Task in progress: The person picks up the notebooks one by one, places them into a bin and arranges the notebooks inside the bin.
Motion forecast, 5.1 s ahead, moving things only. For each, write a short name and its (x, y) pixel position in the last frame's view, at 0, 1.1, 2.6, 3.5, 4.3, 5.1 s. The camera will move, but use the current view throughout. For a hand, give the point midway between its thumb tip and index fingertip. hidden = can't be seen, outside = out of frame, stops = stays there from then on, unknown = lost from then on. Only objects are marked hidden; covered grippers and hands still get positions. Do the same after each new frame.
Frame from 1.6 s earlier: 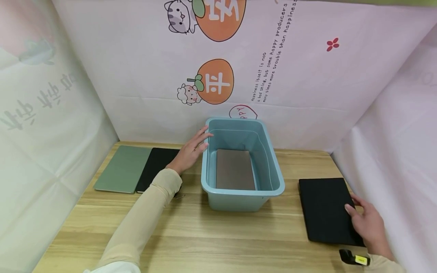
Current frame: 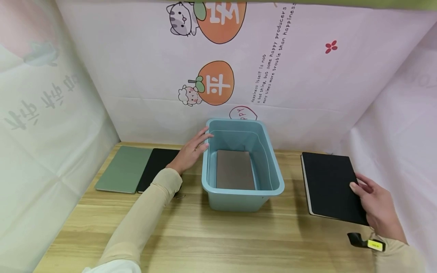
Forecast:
black notebook: (333, 187) (335, 169) (315, 148) (297, 137) (282, 131) (266, 130)
right hand: (356, 177) (358, 158) (337, 137) (317, 128) (303, 122) (289, 121)

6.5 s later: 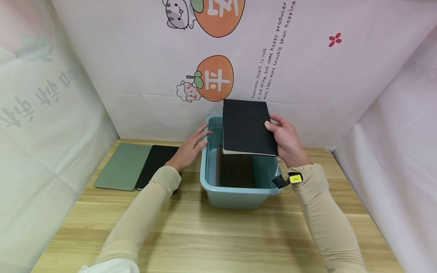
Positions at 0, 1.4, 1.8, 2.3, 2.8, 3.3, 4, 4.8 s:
black notebook: (248, 127) (239, 133) (238, 141) (233, 147) (230, 154) (230, 159) (233, 166) (235, 166)
right hand: (272, 119) (263, 120) (260, 124) (254, 130) (250, 136) (249, 142) (247, 147) (250, 133)

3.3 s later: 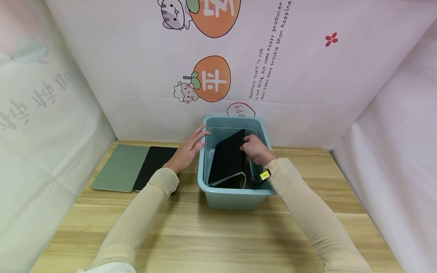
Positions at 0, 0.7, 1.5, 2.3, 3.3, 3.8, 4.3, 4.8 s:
black notebook: (227, 159) (231, 166) stops
right hand: (247, 143) (245, 147) (247, 133) (253, 131) (263, 143) (266, 148) (269, 149) (270, 149)

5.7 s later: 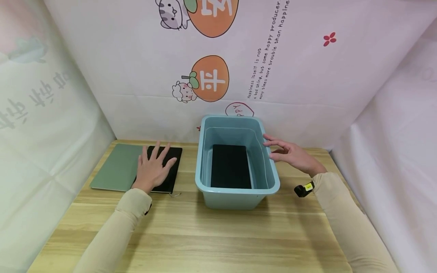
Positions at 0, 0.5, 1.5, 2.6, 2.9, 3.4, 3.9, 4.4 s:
left hand: (176, 152) (173, 156) (167, 166) (165, 169) (163, 169) (158, 171) (158, 166) (156, 159)

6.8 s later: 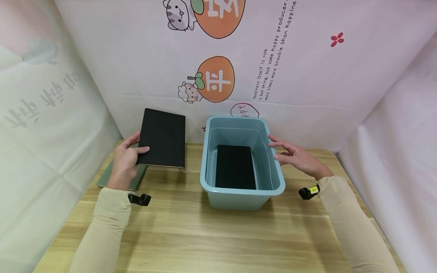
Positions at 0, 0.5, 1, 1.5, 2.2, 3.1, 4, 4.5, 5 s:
black notebook: (163, 138) (164, 132) (171, 127) (179, 125) (188, 126) (202, 123) (218, 120) (228, 121) (234, 123)
left hand: (149, 139) (150, 133) (155, 127) (164, 125) (174, 124) (186, 118) (201, 113) (212, 113) (219, 114)

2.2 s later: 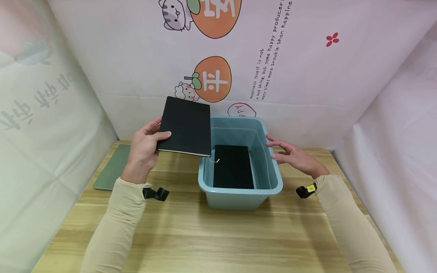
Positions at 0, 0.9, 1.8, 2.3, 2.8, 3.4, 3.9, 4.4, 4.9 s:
black notebook: (186, 127) (199, 123) (215, 120) (225, 121) (231, 123) (235, 128) (237, 134) (240, 143) (240, 149)
left hand: (171, 124) (183, 118) (198, 113) (209, 113) (216, 114) (222, 118) (226, 122) (232, 128) (233, 133)

